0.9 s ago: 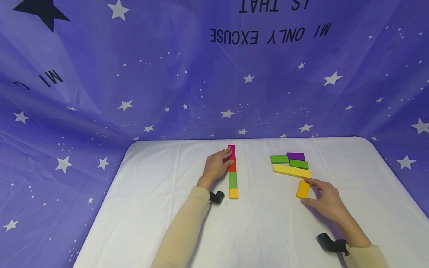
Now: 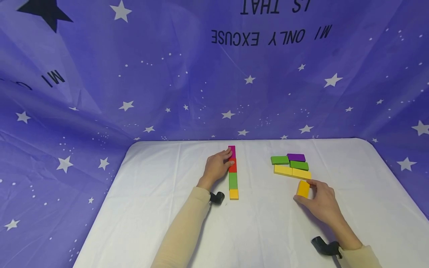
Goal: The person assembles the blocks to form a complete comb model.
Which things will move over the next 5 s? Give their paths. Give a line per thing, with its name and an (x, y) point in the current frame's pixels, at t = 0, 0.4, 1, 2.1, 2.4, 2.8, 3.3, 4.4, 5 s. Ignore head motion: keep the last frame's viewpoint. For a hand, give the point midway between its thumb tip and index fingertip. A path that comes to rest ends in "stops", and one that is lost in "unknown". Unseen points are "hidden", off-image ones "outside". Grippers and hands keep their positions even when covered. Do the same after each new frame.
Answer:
orange wooden block: (303, 189) (293, 188) (270, 199) (242, 210) (239, 210) (237, 211) stops
right hand: (303, 190) (292, 189) (268, 200) (240, 212) (236, 213) (234, 214) (235, 215) (234, 213) (255, 193)

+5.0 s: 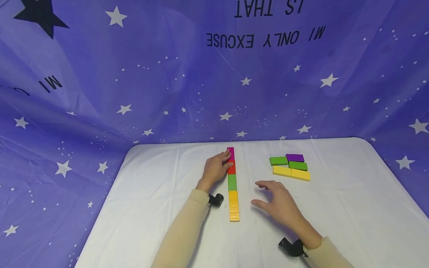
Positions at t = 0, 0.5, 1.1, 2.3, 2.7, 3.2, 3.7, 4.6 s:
yellow wooden block: (282, 170) (282, 170) (279, 170) (278, 174) (278, 176) (278, 176) (276, 177) (261, 195)
right hand: (253, 194) (271, 181) (279, 174) (276, 176) (276, 177) (276, 177) (275, 179) (258, 197)

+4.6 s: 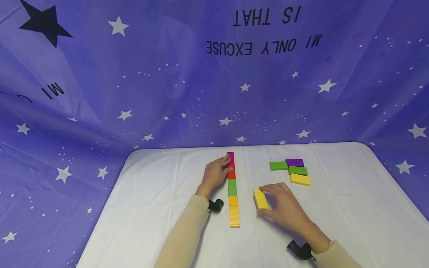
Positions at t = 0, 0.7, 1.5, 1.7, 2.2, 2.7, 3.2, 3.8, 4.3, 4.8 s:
yellow wooden block: (261, 199) (250, 214) (238, 233) (237, 235) (238, 238) (238, 241) stops
right hand: (258, 201) (246, 217) (235, 236) (235, 239) (235, 243) (235, 246) (235, 246) (234, 245) (243, 227) (268, 189)

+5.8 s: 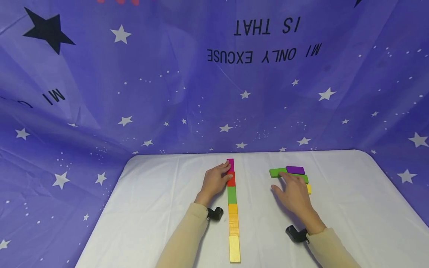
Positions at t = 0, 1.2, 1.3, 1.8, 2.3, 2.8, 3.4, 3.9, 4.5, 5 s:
green wooden block: (278, 172) (271, 172) (271, 172) (266, 167) (257, 162) (250, 161) (244, 161) stops
right hand: (277, 180) (271, 173) (271, 173) (266, 166) (256, 162) (249, 161) (244, 161) stops

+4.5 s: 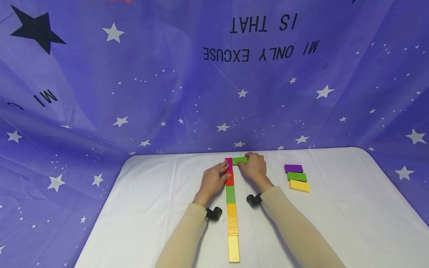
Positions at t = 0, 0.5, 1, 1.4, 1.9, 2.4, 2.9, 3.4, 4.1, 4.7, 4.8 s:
right hand: (242, 159) (241, 159) (245, 157) (257, 156) (272, 154) (286, 156) (292, 161) (293, 167) (293, 168) (292, 165) (291, 164)

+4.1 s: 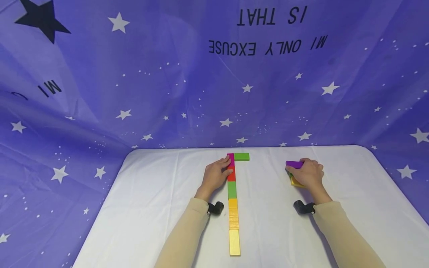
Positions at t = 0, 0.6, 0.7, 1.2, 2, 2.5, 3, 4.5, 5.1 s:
purple wooden block: (294, 165) (294, 162) (293, 161) (283, 160) (268, 161) (257, 165) (251, 167) (243, 167) (243, 167)
right hand: (295, 165) (294, 162) (294, 161) (283, 159) (267, 161) (256, 164) (249, 166) (245, 166) (244, 166)

